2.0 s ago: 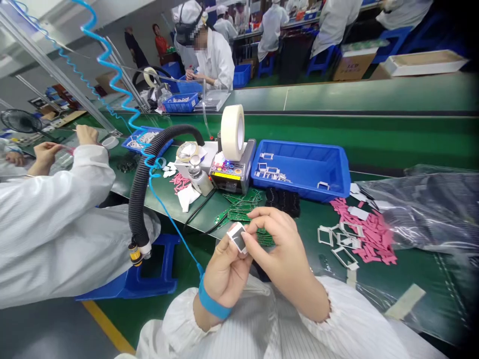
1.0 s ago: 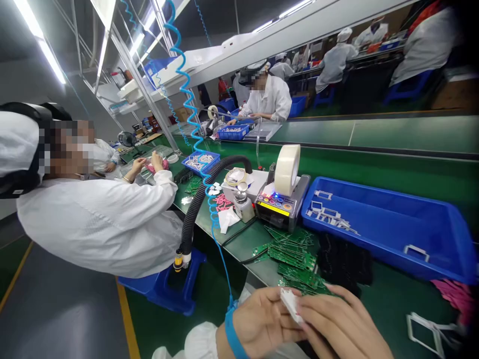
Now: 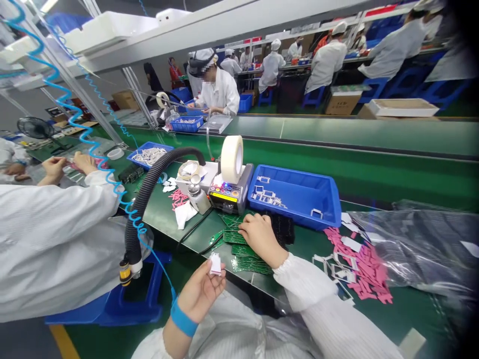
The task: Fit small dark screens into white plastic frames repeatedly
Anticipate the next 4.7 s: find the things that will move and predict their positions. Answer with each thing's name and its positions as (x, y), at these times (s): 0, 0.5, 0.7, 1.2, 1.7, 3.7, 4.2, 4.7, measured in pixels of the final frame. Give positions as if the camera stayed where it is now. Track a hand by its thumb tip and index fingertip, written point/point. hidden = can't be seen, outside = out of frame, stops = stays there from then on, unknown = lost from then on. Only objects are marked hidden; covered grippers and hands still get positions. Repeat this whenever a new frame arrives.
white plastic frame with fitted screen: (216, 264) (224, 262) (232, 266) (250, 277) (238, 281) hidden hidden hidden
green circuit board: hidden (241, 233) (232, 268) (264, 275) (251, 275) (385, 163) (392, 172) (402, 183)
left hand: (215, 259)/(219, 261) (218, 254)/(227, 257) (223, 260)/(238, 259) (244, 278)/(259, 273) (234, 273)/(258, 281) unknown
right hand: (241, 228)/(242, 234) (258, 229)/(255, 233) (253, 261)/(252, 262) (264, 266)/(258, 254) (255, 260)/(246, 255) (370, 171)/(374, 167) (343, 175)/(344, 170) (306, 199)/(307, 195)

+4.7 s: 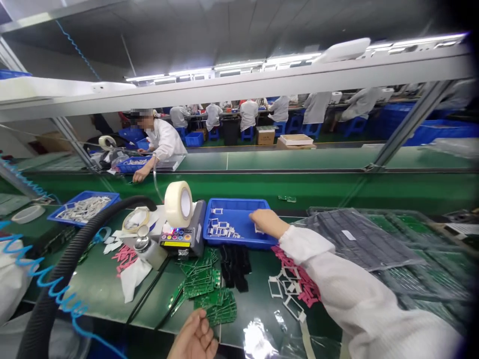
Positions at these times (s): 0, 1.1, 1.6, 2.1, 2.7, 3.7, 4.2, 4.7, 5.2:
white plastic frame: (259, 228) (212, 328) (181, 346) outside outside outside outside (207, 353) (207, 354)
small dark screen: hidden hidden hidden hidden hidden outside outside (213, 335) (222, 341)
right hand: (246, 224)/(247, 219) (245, 266)/(242, 258) unknown

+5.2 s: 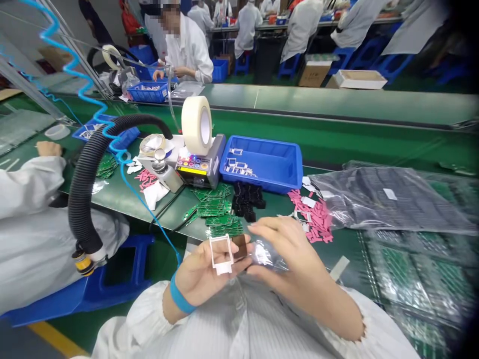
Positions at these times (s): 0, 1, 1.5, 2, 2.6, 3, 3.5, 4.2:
white plastic frame: (222, 253) (220, 281) (231, 283) (216, 242) (220, 252) (221, 237) (225, 241) (236, 250)
small dark screen: (239, 247) (236, 254) (243, 257) (234, 239) (239, 247) (221, 238) (225, 241) (237, 249)
left hand: (215, 247)/(234, 248) (213, 284)/(238, 276) (231, 305)/(247, 274) (210, 236)/(227, 236) (213, 246)/(237, 248) (218, 244)/(226, 227) (232, 249)/(225, 232) (232, 247)/(243, 239)
right hand: (247, 259)/(247, 231) (248, 241)/(248, 248) (248, 239)/(248, 249) (260, 245)/(261, 257) (246, 250)/(242, 235) (251, 244)/(257, 241) (230, 245)/(239, 242) (325, 222)/(320, 222)

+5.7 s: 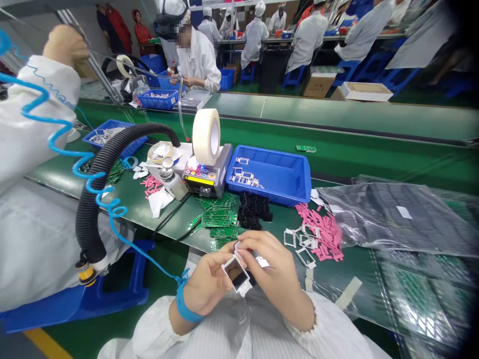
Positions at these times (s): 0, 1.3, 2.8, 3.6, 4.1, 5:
white plastic frame: (237, 273) (248, 286) (232, 263) (228, 275) (219, 294) (166, 256)
small dark screen: (236, 272) (241, 281) hidden hidden hidden (166, 256)
white backing sheet: (261, 262) (254, 282) (232, 264) (228, 275) (218, 295) hidden
pink rubber strip: hidden hidden (301, 219) (264, 250) (227, 281) hidden
left hand: (232, 281)/(244, 265) (239, 269)/(257, 285) (226, 261)/(244, 250) (224, 273)/(241, 270) (208, 282)/(244, 279) (158, 259)/(159, 249)
right hand: (243, 250)/(237, 254) (261, 292)/(252, 296) (303, 220)/(303, 222) (223, 257)/(223, 261) (227, 299)/(211, 279) (196, 219)/(198, 219)

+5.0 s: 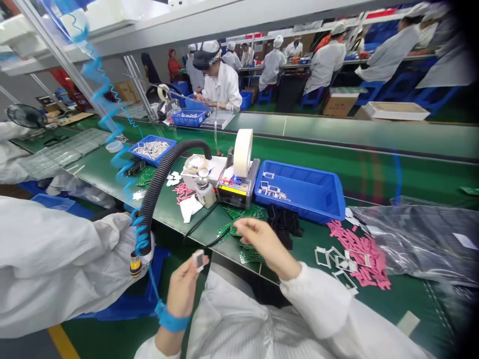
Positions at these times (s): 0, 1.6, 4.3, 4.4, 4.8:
white plastic frame: (200, 260) (251, 253) (294, 253) (304, 263) (289, 268)
small dark screen: (200, 260) (252, 254) hidden hidden hidden
white backing sheet: hidden hidden (294, 253) (304, 263) hidden
pink rubber strip: hidden hidden (295, 267) (305, 278) hidden
green circuit board: hidden hidden hidden outside (338, 257)
left hand: (192, 262)/(193, 253) (249, 252)/(254, 241) (281, 242)/(293, 237) (289, 248)/(305, 246) (287, 255)/(297, 250)
right hand: (234, 225)/(234, 226) (266, 247)/(267, 259) unknown

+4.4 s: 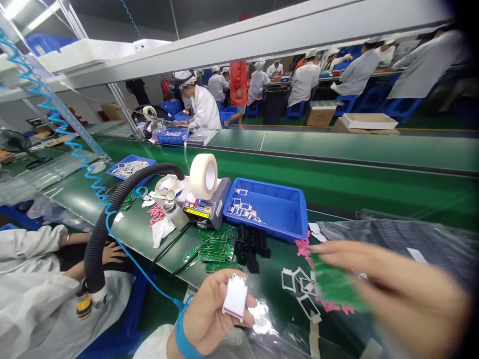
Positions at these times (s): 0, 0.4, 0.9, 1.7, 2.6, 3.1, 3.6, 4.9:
white plastic frame: (236, 296) (213, 306) (215, 304) hidden hidden hidden hidden hidden
green circuit board: (337, 282) (222, 302) (226, 295) (220, 292) (310, 194) (326, 202) (326, 202) hidden
white plastic frame: hidden hidden hidden hidden hidden (242, 210) (240, 303) (121, 308)
left hand: (223, 280)/(242, 276) (210, 291)/(229, 282) (214, 293)/(226, 283) (213, 302)/(230, 283) (211, 271)/(213, 268) (218, 274)/(221, 273) (229, 300)/(235, 288) (123, 302)/(127, 299)
right hand: (313, 279)/(299, 270) (244, 309)/(227, 276) (237, 301)/(236, 275) (229, 283)/(222, 275) (310, 186)/(313, 181) (242, 206)/(243, 201) (249, 303)/(248, 301) (211, 257)/(215, 256)

